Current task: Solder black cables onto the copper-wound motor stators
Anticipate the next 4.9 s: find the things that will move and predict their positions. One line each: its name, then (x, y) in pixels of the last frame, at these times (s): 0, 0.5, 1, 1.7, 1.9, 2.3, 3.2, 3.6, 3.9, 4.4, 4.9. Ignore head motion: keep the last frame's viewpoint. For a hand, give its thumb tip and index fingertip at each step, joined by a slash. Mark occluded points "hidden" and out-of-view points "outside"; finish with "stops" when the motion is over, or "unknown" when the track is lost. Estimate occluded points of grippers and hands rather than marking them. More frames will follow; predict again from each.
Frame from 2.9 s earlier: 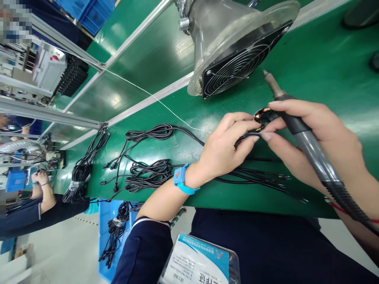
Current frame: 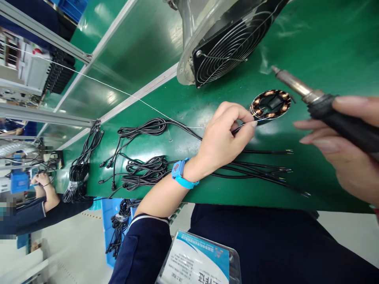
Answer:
soldering iron: hidden (313, 106) (286, 119) (295, 118) (296, 119) (329, 102) (299, 137) (308, 135) (316, 133) (327, 131) (314, 137)
copper-wound motor stator: (271, 106) (266, 104) (267, 123) (273, 120) (274, 123) (245, 114) (167, 96) stops
copper-wound motor stator: hidden hidden hidden hidden hidden hidden hidden hidden (348, 71) (259, 124) (247, 129)
thin silver solder wire: (145, 103) (142, 103) (136, 110) (136, 107) (132, 111) (122, 118) (123, 115) (128, 108) (128, 102) (123, 109) (126, 114)
left hand: (253, 122)/(251, 126) (253, 121)/(248, 118) (239, 116)/(234, 122) (266, 123)/(249, 130) (255, 113)/(252, 131) (217, 108)/(221, 116) (234, 92)/(239, 92) (254, 138)/(247, 145) (241, 145)/(244, 148) (254, 131)/(235, 132) (262, 143)/(232, 145)

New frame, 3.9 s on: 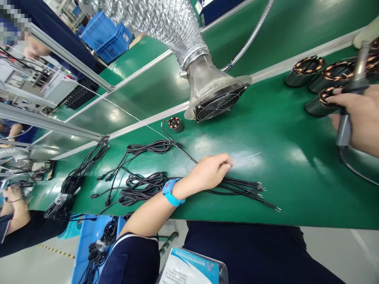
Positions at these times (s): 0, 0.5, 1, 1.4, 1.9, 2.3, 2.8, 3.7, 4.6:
soldering iron: (265, 159) (270, 158) (268, 162) (266, 164) (261, 164) (261, 162) (260, 160) (260, 160) (301, 156)
copper-wound motor stator: (276, 129) (238, 151) (232, 155) (240, 162) (240, 160) (242, 161) (241, 161) (243, 155) (249, 149)
thin silver solder wire: (148, 126) (144, 131) (144, 135) (147, 131) (145, 134) (147, 136) (159, 117) (151, 132) (153, 122)
left hand: (229, 166)/(231, 169) (236, 156)/(224, 156) (242, 165)/(222, 166) (219, 164)/(219, 167) (234, 148)/(233, 147) (234, 155)/(236, 151) (227, 161)/(225, 163) (245, 160)/(227, 165) (246, 173)/(241, 171)

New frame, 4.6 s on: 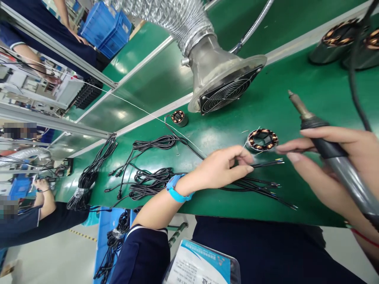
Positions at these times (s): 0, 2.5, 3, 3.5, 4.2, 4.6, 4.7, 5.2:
soldering iron: (329, 150) hidden hidden (284, 141) hidden hidden hidden hidden
thin silver solder wire: (155, 118) (158, 129) (158, 128) (157, 128) stops
left hand: (258, 169)/(252, 167) (239, 133)/(237, 138) stops

